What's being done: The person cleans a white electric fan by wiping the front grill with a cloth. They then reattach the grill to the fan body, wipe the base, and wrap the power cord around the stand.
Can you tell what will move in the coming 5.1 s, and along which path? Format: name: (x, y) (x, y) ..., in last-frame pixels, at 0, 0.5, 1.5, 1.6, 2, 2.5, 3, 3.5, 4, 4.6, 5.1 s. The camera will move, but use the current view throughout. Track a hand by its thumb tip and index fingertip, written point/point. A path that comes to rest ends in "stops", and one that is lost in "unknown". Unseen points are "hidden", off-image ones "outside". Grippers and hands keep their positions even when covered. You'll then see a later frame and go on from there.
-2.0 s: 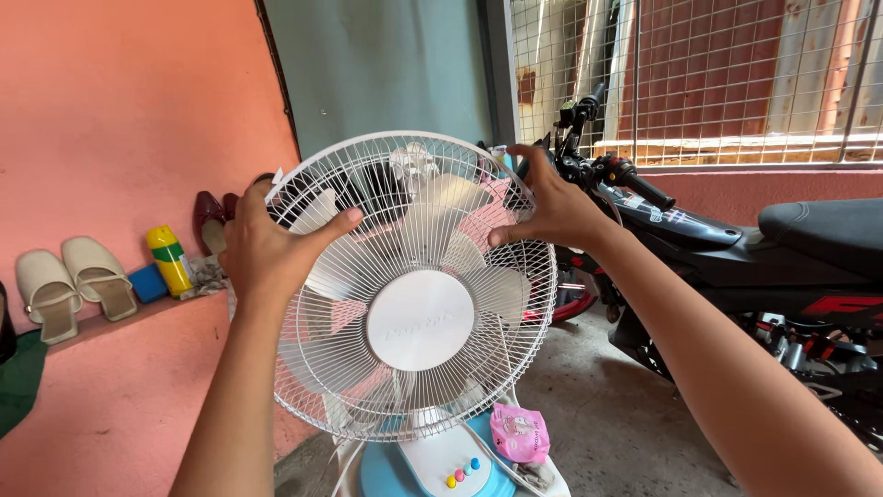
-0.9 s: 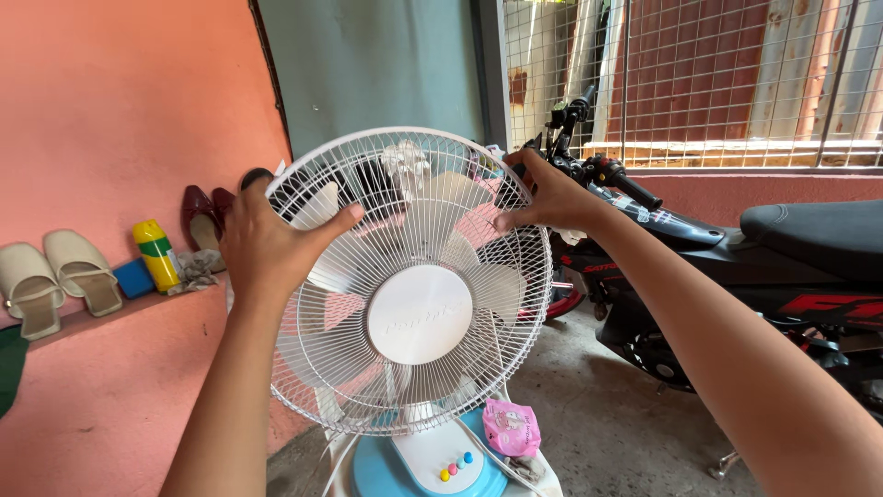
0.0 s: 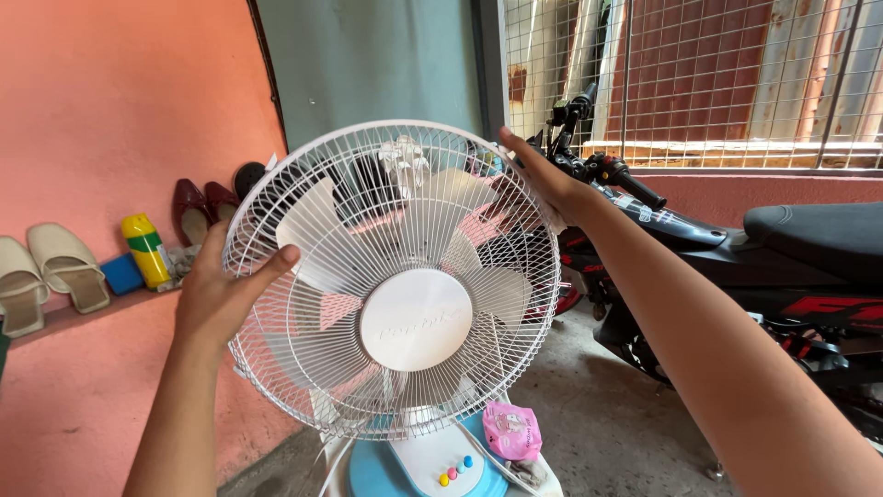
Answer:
white wipe cloth: (549, 214) (562, 219) (526, 168) (528, 174) (530, 183) (536, 188) hidden hidden hidden hidden hidden
left hand: (299, 251)/(256, 219) (300, 245)/(254, 224) (298, 251)/(263, 233) (297, 251)/(262, 232) (299, 247)/(260, 230) (303, 243)/(263, 228) (299, 244)/(253, 220) (339, 250)/(255, 150) (358, 278)/(292, 145) (355, 276)/(292, 151) (334, 330)/(211, 313)
right hand: (505, 142)/(514, 147) (520, 137)/(498, 184) (493, 110)/(497, 147) (477, 127)/(486, 148) (477, 146)/(486, 156) (498, 147)/(489, 171) (498, 105)/(505, 131) (416, 248)/(383, 115) (417, 236)/(389, 119) (417, 228)/(381, 115) (496, 279)/(518, 245)

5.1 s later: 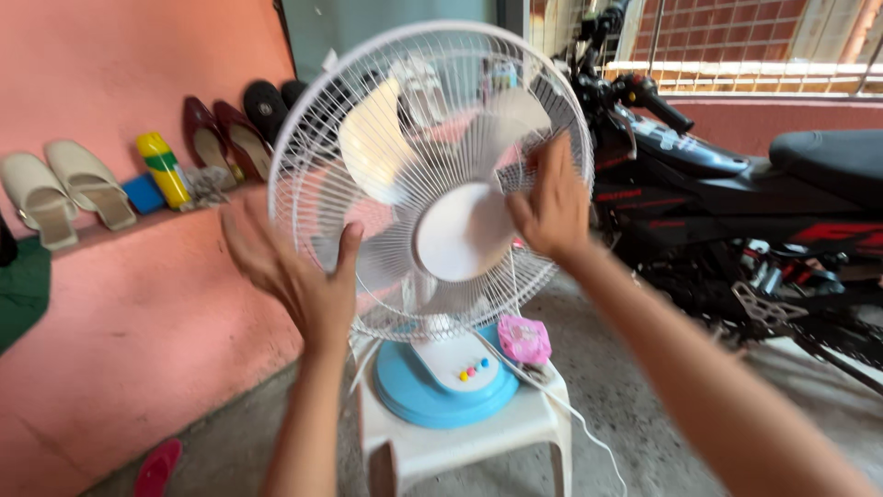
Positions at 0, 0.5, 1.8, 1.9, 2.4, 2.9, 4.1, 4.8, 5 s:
white wipe cloth: hidden (503, 374) (499, 372) (486, 373) (466, 377) (470, 382) outside outside (281, 463)
pink wet wipes packet: (524, 340) (524, 340) (507, 328) (490, 328) (460, 329) (461, 333) outside outside outside
wad of dirty gray wipes: (534, 373) (534, 373) (534, 373) (534, 373) (517, 311) hidden (196, 483) outside outside
left hand: (363, 232)/(249, 210) (507, 376)/(498, 371) (499, 329)/(487, 335) (479, 331)/(471, 335) (450, 332)/(438, 340) (451, 337)/(441, 337) outside outside (239, 477)/(233, 483)
right hand: (516, 190)/(540, 156) (520, 358)/(524, 352) (531, 313)/(526, 314) (528, 328)/(523, 331) (522, 291)/(528, 281) (502, 300)/(509, 294) (195, 480)/(219, 456) outside (297, 423)/(291, 431)

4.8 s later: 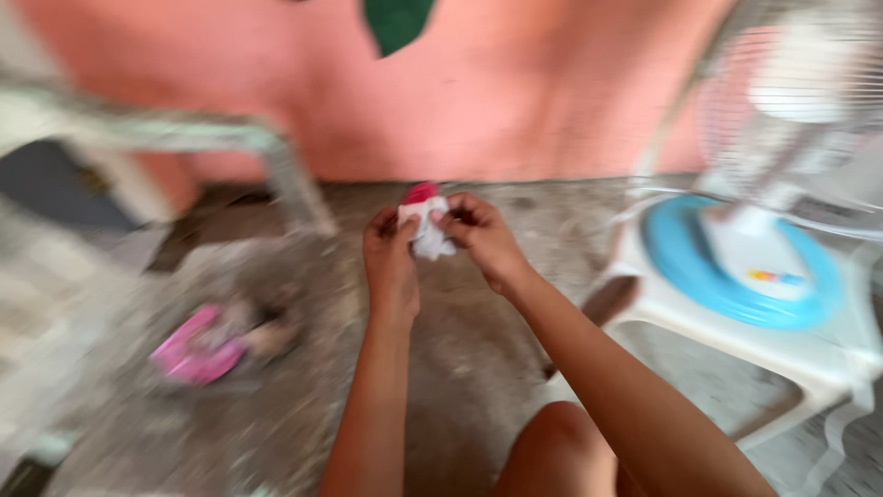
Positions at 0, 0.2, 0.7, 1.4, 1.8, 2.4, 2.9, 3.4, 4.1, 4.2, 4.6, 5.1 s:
white wipe cloth: (428, 231) (565, 221) (722, 291) (858, 331) (807, 315) (740, 293) (691, 278) (788, 296) (753, 310) (748, 312) (726, 321) (780, 306)
left hand: (407, 220)/(396, 213) (534, 209)/(527, 211) (748, 270)/(734, 260) (742, 307)/(739, 281) (684, 272)/(687, 255) (655, 251)/(639, 238) (661, 221)/(637, 223) (662, 226)/(646, 233) (660, 214)/(643, 215) (675, 217)/(647, 213) (715, 244)/(684, 227) (739, 289)/(744, 261)
right hand: (440, 214)/(437, 215) (598, 200)/(585, 204) (773, 297)/(761, 300) outside (735, 252)/(738, 243) (651, 220)/(679, 208) (700, 313)/(693, 282) (721, 255)/(744, 253) (641, 211)/(663, 197) (641, 239)/(665, 213) (766, 356)/(745, 327) (814, 331)/(809, 316)

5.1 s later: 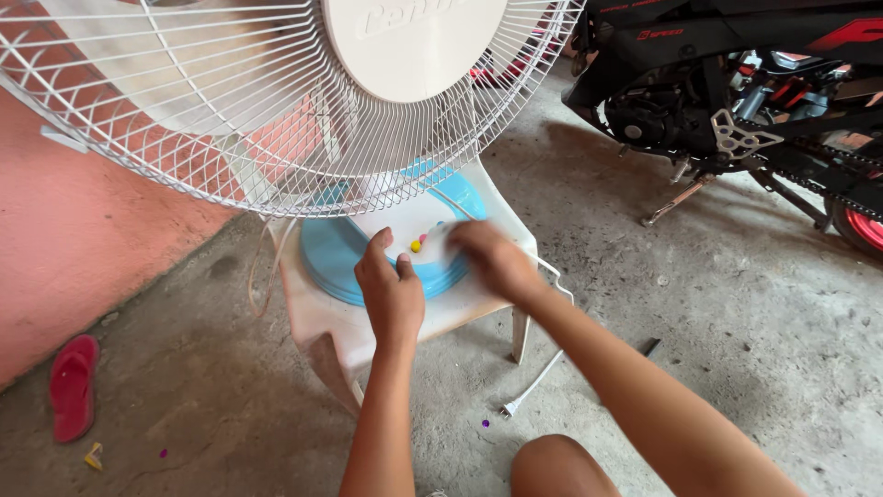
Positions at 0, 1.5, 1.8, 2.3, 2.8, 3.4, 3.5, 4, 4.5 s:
white wipe cloth: (439, 244) (327, 247) (358, 264) (415, 295) (441, 228) (441, 168) (438, 173) (462, 295) hidden
left hand: (403, 258)/(387, 231) (296, 268)/(290, 256) (275, 268)/(277, 256) (348, 258)/(337, 244) (413, 258)/(372, 234) (423, 263)/(375, 243) (422, 264)/(375, 245) (404, 256)/(373, 242) (365, 261)/(350, 246)
right hand: (471, 245)/(459, 239) (341, 278)/(336, 247) (305, 227)/(310, 201) (443, 302)/(424, 294) (458, 227)/(451, 213) (416, 171)/(411, 165) (432, 184)/(423, 176) (460, 283)/(452, 261) (415, 305)/(398, 291)

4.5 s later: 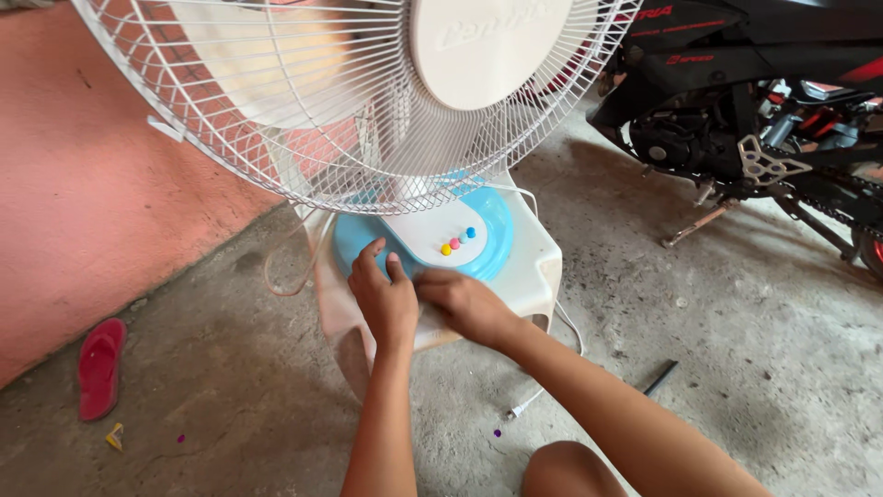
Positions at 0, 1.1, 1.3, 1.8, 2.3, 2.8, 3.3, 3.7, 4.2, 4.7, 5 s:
white power cord: (563, 315) (564, 306) (575, 318) (539, 239) (528, 227) (502, 198) (450, 216) (398, 235) (366, 224) (338, 254) (283, 269)
white wipe cloth: hidden (500, 237) (530, 277) (672, 299) (614, 285) (612, 258) (614, 260) (593, 252) (584, 293) (569, 293) (533, 296)
left hand: (392, 256)/(379, 241) (463, 232)/(467, 226) (495, 223)/(501, 220) (411, 219)/(417, 214) (541, 221)/(550, 207) (468, 211)/(485, 200) (365, 208)/(382, 200) (511, 222)/(515, 200) (355, 221)/(371, 215) (334, 254)/(345, 236) (294, 275)/(303, 243)
right hand: (439, 302)/(424, 287) (490, 207)/(499, 211) (515, 235)/(524, 244) (656, 262)/(643, 271) (600, 240)/(583, 245) (602, 217)/(583, 223) (603, 221)/(595, 234) (592, 207)/(573, 204) (570, 256)/(561, 267) (568, 246)/(560, 264) (521, 252)/(520, 269)

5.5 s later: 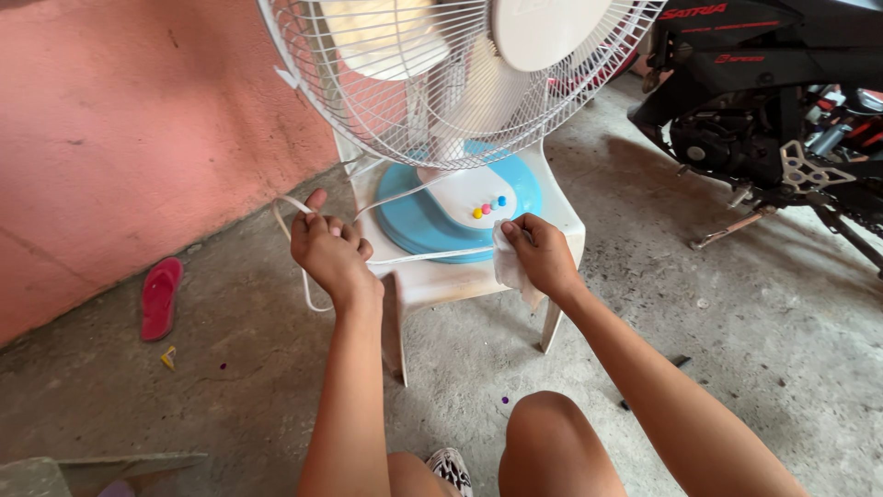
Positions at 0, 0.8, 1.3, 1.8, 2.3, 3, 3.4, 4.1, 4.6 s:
white power cord: (298, 206) (351, 186) (358, 78) outside outside (347, 170) (329, 156) stops
white wipe cloth: (512, 265) (470, 297) (474, 228) outside outside outside (577, 49) outside (558, 53)
left hand: (312, 219)/(326, 194) (348, 186)/(362, 167) (324, 113)/(337, 94) (220, 48)/outside outside outside (548, 60)/(535, 4) (471, 121)/(443, 91) (448, 134)/(420, 112)
right hand: (506, 223)/(506, 236) (441, 279)/(436, 265) (443, 177)/(434, 165) outside outside outside (589, 45)/(638, 2) outside (578, 39)/(597, 20)

